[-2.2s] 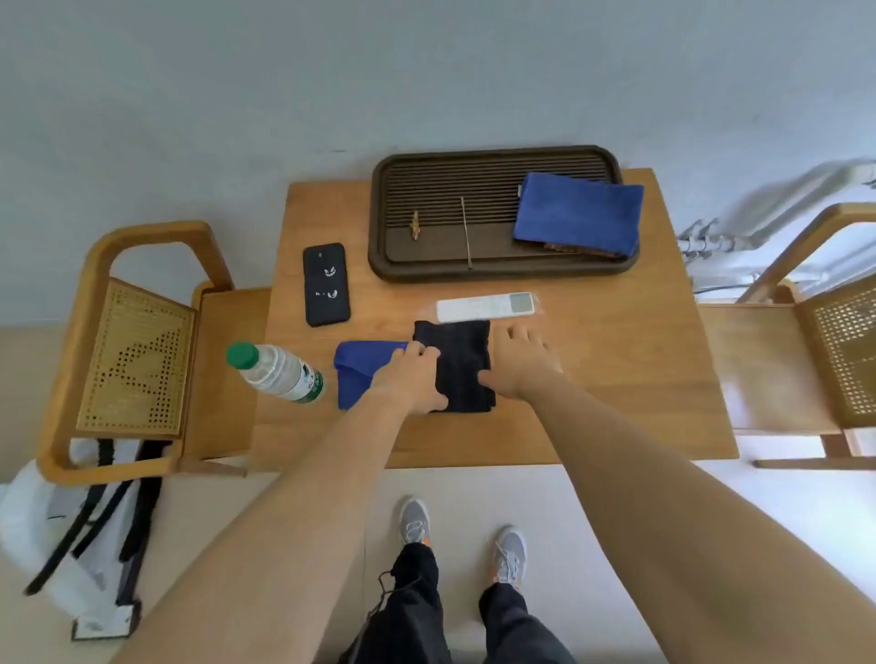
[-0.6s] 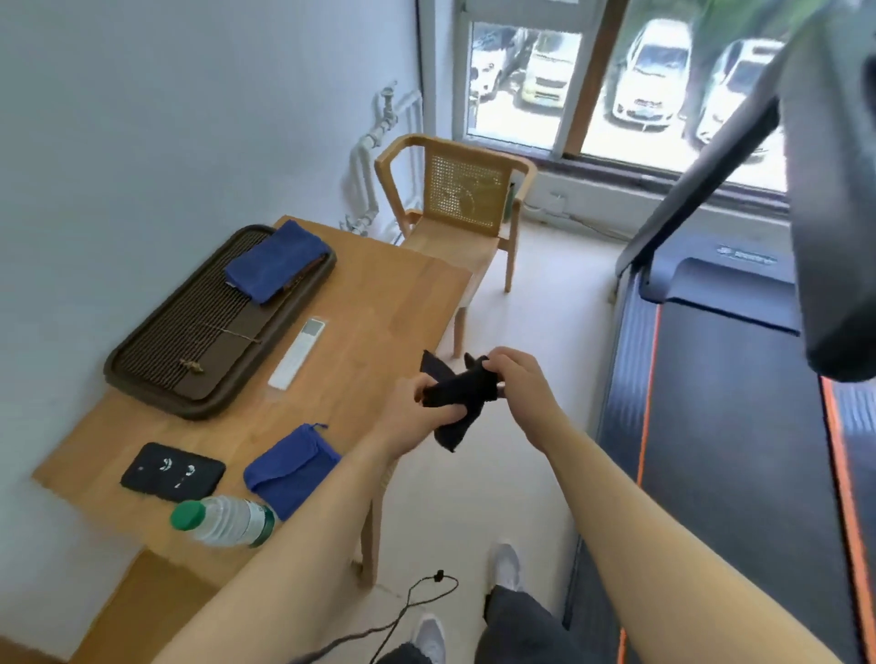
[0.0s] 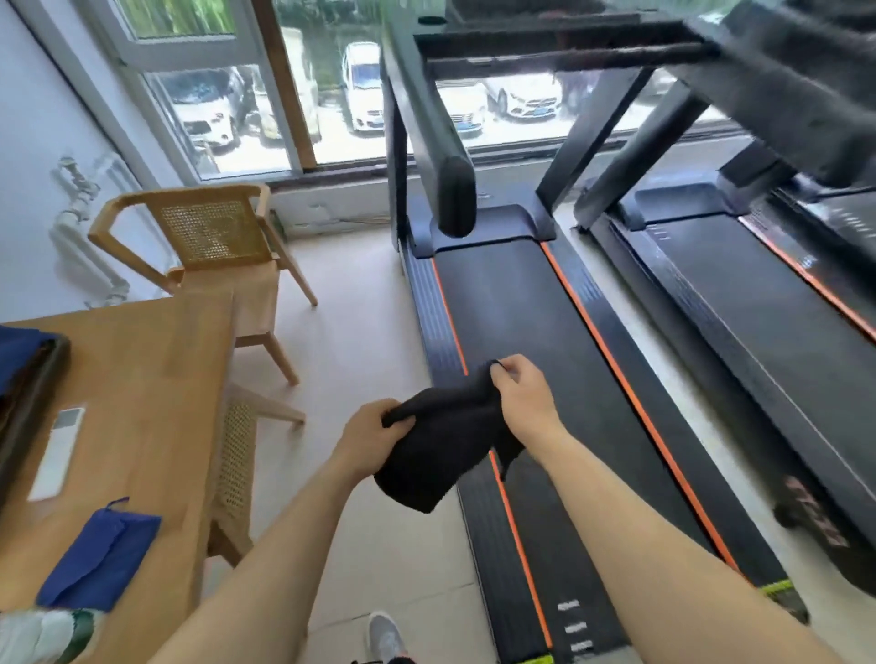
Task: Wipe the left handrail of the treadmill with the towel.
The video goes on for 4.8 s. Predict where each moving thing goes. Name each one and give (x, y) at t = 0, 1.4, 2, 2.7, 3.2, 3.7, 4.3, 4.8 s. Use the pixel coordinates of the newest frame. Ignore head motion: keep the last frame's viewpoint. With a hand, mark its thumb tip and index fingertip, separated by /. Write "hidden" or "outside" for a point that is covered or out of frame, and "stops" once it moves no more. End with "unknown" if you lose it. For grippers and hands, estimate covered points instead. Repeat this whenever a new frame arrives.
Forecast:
black towel: (446, 435) (751, 244) (485, 163) (446, 160) (434, 143) (446, 173) (428, 173) (439, 174)
left hand: (412, 419)/(414, 426) (711, 198)/(683, 216) (428, 101)/(415, 104) (425, 130)/(420, 162) (421, 94)/(421, 119) (432, 152)/(437, 168) (438, 188)/(448, 194) unknown
right hand: (495, 367)/(488, 375) (799, 158)/(776, 191) (510, 104)/(504, 137) (447, 132)/(452, 151) (428, 93)/(437, 116) (449, 145)/(454, 157) (432, 159)/(413, 155) unknown

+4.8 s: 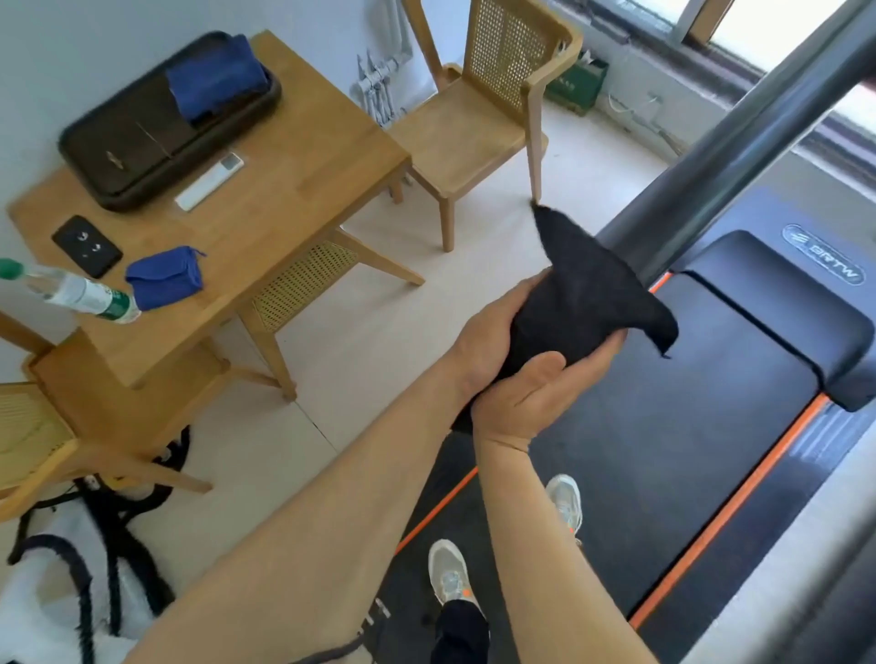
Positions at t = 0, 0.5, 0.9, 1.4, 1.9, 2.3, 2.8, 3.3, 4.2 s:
black towel: (550, 303) (568, 316) (586, 311) (621, 279) (713, 181) (704, 195) (736, 150) (864, 22) outside

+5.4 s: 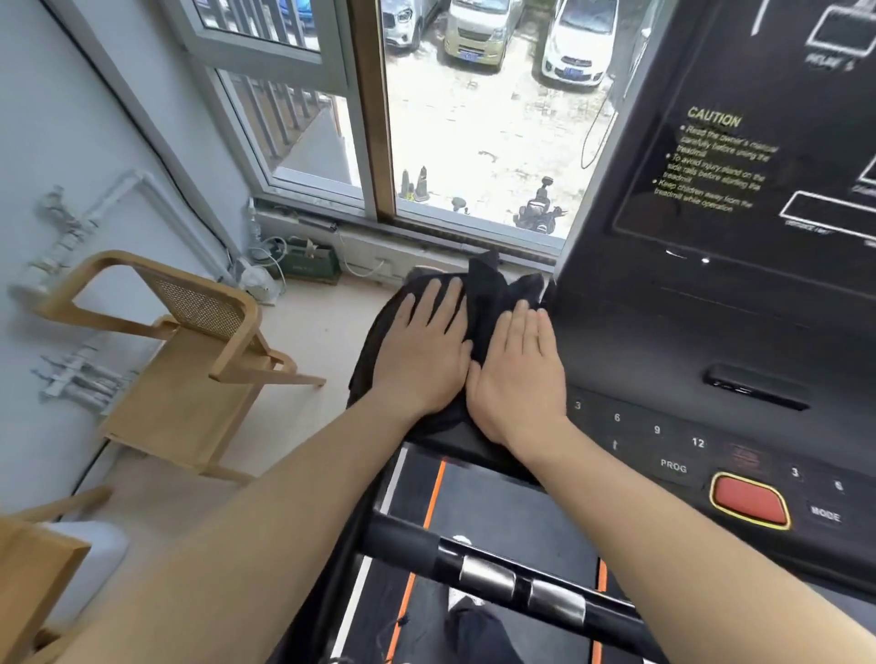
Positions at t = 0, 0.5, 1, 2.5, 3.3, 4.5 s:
black towel: (469, 345) (456, 320) (439, 395) (454, 362) (445, 362) (443, 388)
left hand: (462, 340)/(457, 295) (448, 300)/(443, 268) (423, 392)/(426, 347) (449, 353)/(447, 281) (442, 356)/(417, 287) (429, 336)/(413, 269)
right hand: (477, 355)/(516, 312) (462, 321)/(499, 284) (422, 456)/(464, 404) (439, 429)/(448, 417) (479, 339)/(470, 337) (482, 360)/(472, 376)

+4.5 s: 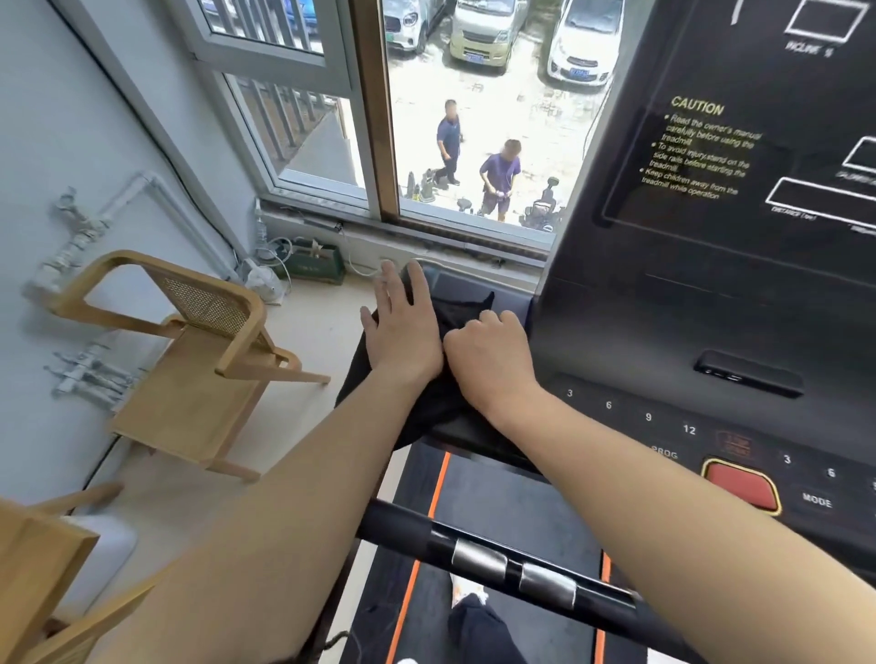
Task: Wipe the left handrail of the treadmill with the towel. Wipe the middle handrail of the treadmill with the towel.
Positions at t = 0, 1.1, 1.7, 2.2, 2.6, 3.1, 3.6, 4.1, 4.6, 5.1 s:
black towel: (438, 376) (446, 390) (432, 404) (431, 411) (409, 449) (457, 451) (409, 459) (416, 602) (433, 565) (431, 558)
left hand: (425, 327)/(409, 260) (466, 322)/(442, 273) (434, 355)/(411, 304) (430, 371)/(406, 321) (405, 429)/(397, 367) (479, 445)/(491, 376) (412, 484)/(368, 402) (449, 620)/(430, 507) (439, 577)/(429, 500) (415, 562)/(416, 531)
right hand: (477, 349)/(467, 365) (462, 375)/(496, 323) (435, 430)/(467, 367) (451, 433)/(470, 373) (412, 501)/(429, 433) (510, 550)/(520, 480) (471, 534)/(463, 514) outside/(523, 641) (492, 621)/(495, 557) (434, 583)/(446, 554)

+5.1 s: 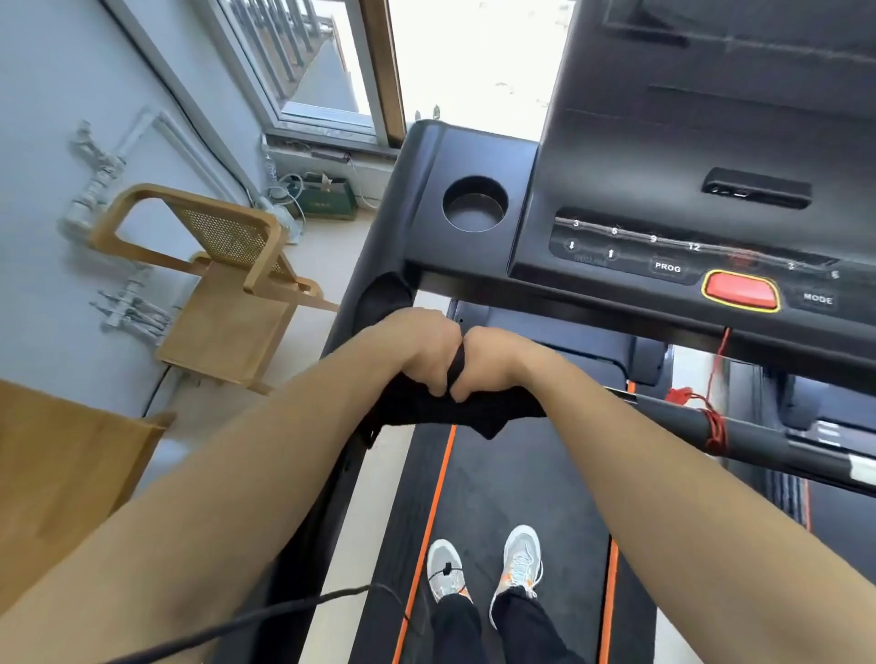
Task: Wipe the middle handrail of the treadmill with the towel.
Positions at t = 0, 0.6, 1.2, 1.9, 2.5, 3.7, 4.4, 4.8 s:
black towel: (452, 383) (461, 385) (498, 384) (581, 395) (564, 393) (629, 451) (813, 458) (781, 480)
left hand: (437, 387)/(437, 365) (452, 392)/(445, 370) (493, 395)/(487, 371) (542, 399)/(556, 392) (537, 396)/(533, 385) (655, 417)/(690, 417) (800, 498)/(799, 431) (763, 484)/(752, 460)
right hand: (455, 399)/(465, 380) (464, 394)/(475, 374) (519, 405)/(528, 384) (598, 419)/(612, 407) (583, 409)/(593, 397) (647, 428)/(637, 367) (810, 503)/(822, 438) (794, 492)/(793, 472)

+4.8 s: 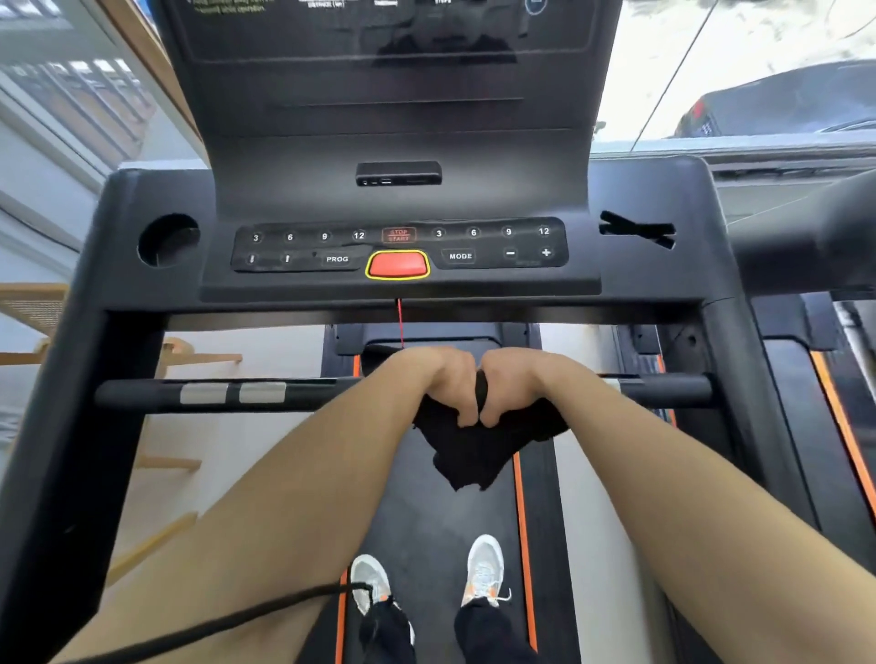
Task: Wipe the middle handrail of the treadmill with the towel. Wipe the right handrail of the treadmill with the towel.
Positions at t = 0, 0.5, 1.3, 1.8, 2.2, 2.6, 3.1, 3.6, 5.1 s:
black towel: (480, 418) (481, 407) (515, 405) (581, 410) (610, 426) (611, 384) (611, 392) (608, 386) (654, 214)
left hand: (465, 426)/(459, 407) (469, 414)/(461, 398) (500, 416)/(491, 392) (571, 408)/(565, 388) (608, 427)/(595, 410) (583, 393)/(591, 386) (605, 421)/(595, 378) (582, 369)/(598, 355) (666, 158)/(643, 169)
right hand: (487, 425)/(490, 408) (489, 419)/(497, 401) (531, 412)/(533, 389) (602, 409)/(609, 390) (632, 421)/(628, 408) (637, 387)/(634, 384) (627, 410)/(636, 388) (652, 379)/(650, 334) (679, 157)/(683, 158)

